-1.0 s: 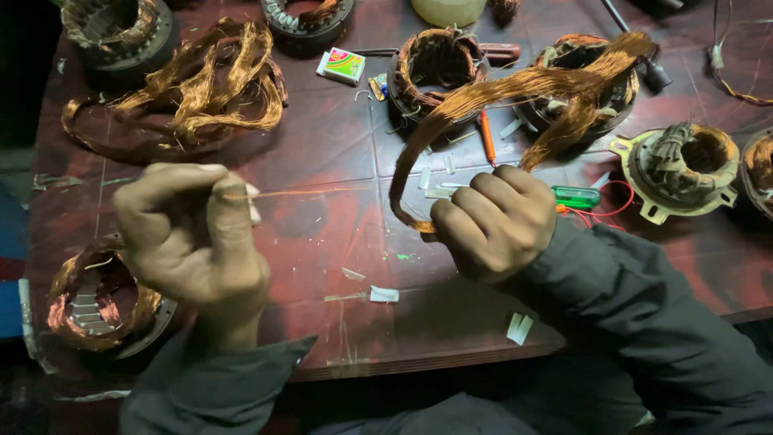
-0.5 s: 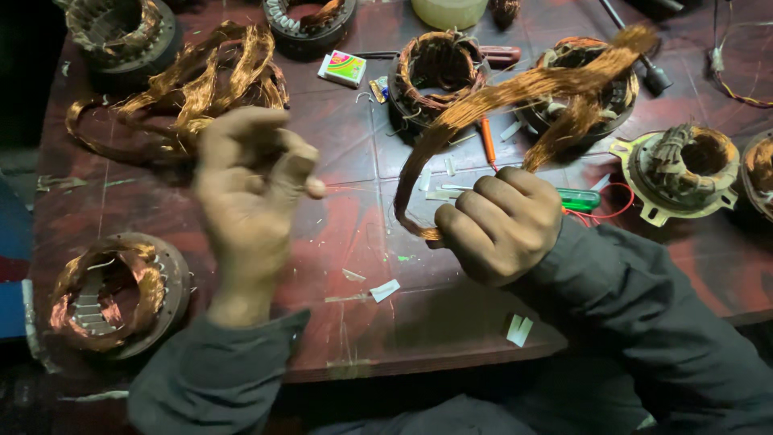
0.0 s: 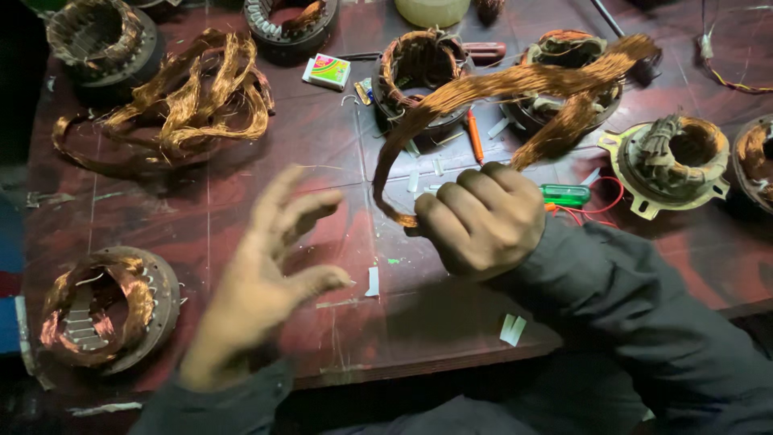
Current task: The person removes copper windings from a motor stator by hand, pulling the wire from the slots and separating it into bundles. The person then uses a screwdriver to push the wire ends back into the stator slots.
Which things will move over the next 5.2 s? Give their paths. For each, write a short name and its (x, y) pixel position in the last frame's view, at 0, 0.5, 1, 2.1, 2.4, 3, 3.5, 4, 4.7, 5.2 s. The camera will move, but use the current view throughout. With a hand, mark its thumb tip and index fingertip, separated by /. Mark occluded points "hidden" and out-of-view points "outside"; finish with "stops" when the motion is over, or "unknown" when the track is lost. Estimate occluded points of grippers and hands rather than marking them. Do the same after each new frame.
loop of bundled copper wire: (501, 85) (450, 173) (528, 221) (427, 203) (418, 197) (450, 213) (463, 217) (457, 213) (442, 232) (446, 302)
left hand: (347, 277)/(299, 163) (348, 280)/(374, 276) (482, 416)/(467, 359) (413, 336)/(390, 315) (402, 296)/(384, 284) (415, 311)/(400, 300) (425, 320)/(407, 306) (417, 315)/(404, 307) (428, 317)/(398, 301) (425, 351)/(389, 333)
right hand: (433, 210)/(429, 195) (420, 256)/(403, 238) (469, 125)/(502, 140) (440, 222)/(398, 209) (495, 141)/(489, 118) (500, 87)/(500, 89) (512, 79)/(513, 82) (529, 64)/(529, 85) outside (384, 276)/(355, 255)

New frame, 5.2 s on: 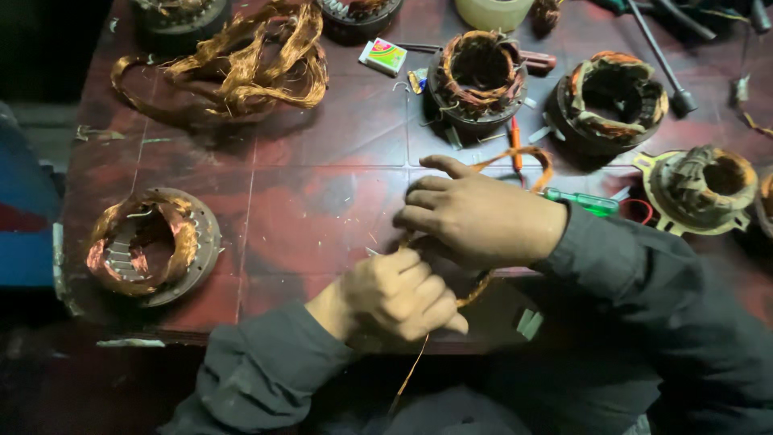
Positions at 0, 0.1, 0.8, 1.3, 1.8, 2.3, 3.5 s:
loop of bundled copper wire: (486, 278) (489, 282) (477, 249) (446, 183) (479, 244) (483, 252) (455, 224)
left hand: (460, 320)/(428, 301) (463, 327)/(428, 302) (354, 193)/(357, 174) (426, 215)/(447, 213) (408, 195)/(431, 230) (420, 210)/(433, 258) (380, 290)/(417, 320)
right hand: (428, 249)/(404, 226) (431, 246)/(410, 228) (475, 187)/(450, 171) (470, 189)/(465, 154) (463, 192)/(449, 162) (464, 202)/(457, 185) (498, 158)/(501, 145)

